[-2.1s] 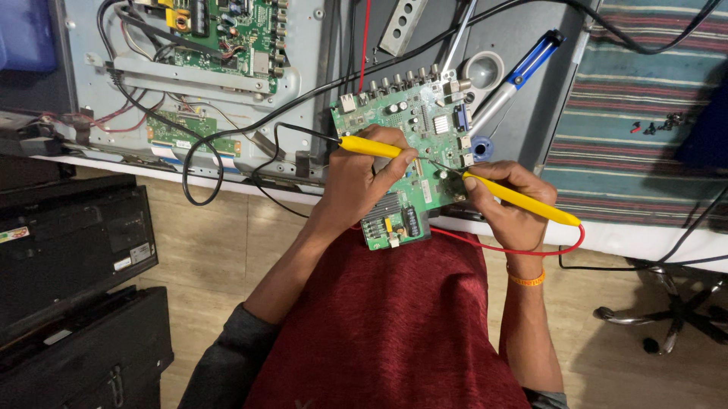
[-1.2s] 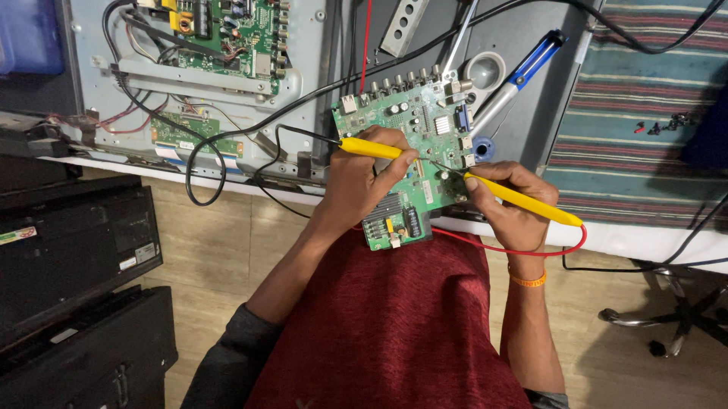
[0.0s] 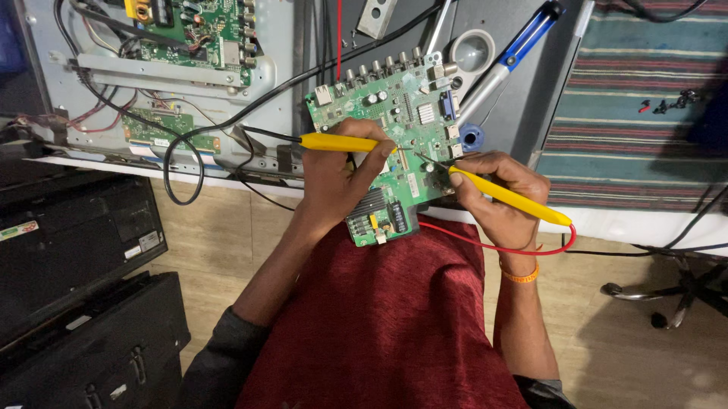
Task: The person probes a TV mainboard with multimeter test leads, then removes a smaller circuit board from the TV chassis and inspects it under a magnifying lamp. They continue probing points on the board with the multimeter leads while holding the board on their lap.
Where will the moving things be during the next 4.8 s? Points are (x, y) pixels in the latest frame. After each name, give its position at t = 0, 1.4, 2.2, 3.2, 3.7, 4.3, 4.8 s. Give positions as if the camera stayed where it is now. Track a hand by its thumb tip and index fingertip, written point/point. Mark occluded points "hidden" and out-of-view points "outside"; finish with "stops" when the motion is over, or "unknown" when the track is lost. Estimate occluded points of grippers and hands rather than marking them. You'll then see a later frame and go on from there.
right hand: (458, 173)/(463, 162) (460, 172)/(463, 162) (464, 172)/(469, 161) (468, 170)/(471, 162) stops

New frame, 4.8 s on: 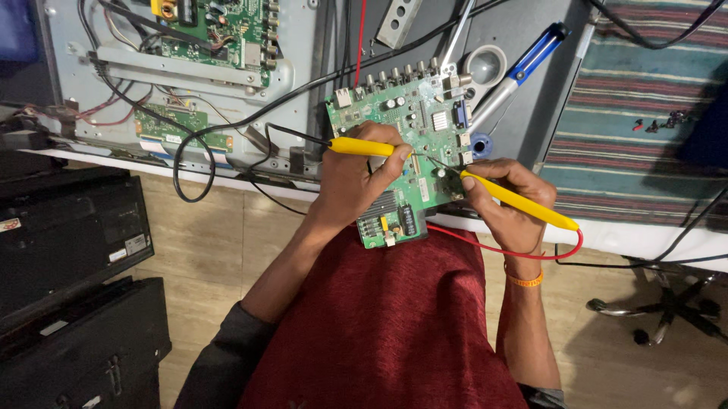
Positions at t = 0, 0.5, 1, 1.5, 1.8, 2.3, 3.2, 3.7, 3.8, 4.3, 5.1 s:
yellow test probe with black lead: (364, 148) (366, 146) (365, 146) (362, 147) (362, 147) (367, 146) (367, 137) outside outside outside (332, 84)
yellow test probe with red lead: (518, 201) (519, 201) (522, 200) (520, 201) (519, 199) (520, 198) (522, 188) (520, 177) (520, 174) (516, 177) (512, 188)
left hand: (407, 152)/(400, 144) (410, 153)/(402, 143) (409, 152)/(400, 144) (406, 151)/(399, 143) (406, 152)/(399, 142) (409, 151)/(400, 141) (413, 137)/(403, 130) outside outside outside (380, 73)/(388, 56)
right hand: (471, 178)/(474, 170) (472, 178)/(476, 169) (477, 175)/(480, 171) (473, 177)/(476, 171) (471, 177)/(476, 170) (472, 176)/(477, 169) (476, 168)/(479, 162) (475, 157)/(479, 150) (475, 157)/(478, 148) (472, 158)/(475, 149) (466, 169)/(468, 161)

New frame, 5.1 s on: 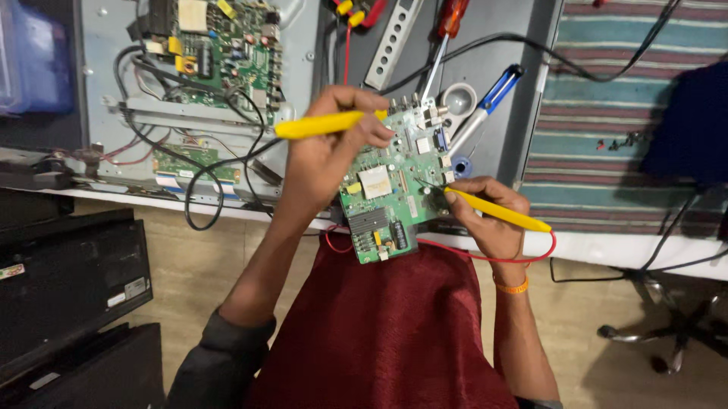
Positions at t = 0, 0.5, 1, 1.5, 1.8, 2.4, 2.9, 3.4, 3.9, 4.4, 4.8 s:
yellow test probe with black lead: (328, 124) (354, 181) (360, 187) (360, 186) (361, 186) (366, 187) stops
left hand: (367, 113)/(374, 99) (387, 186)/(388, 174) (392, 187)/(390, 176) (393, 187)/(391, 175) (393, 188)/(391, 176) (396, 189)/(394, 176) stops

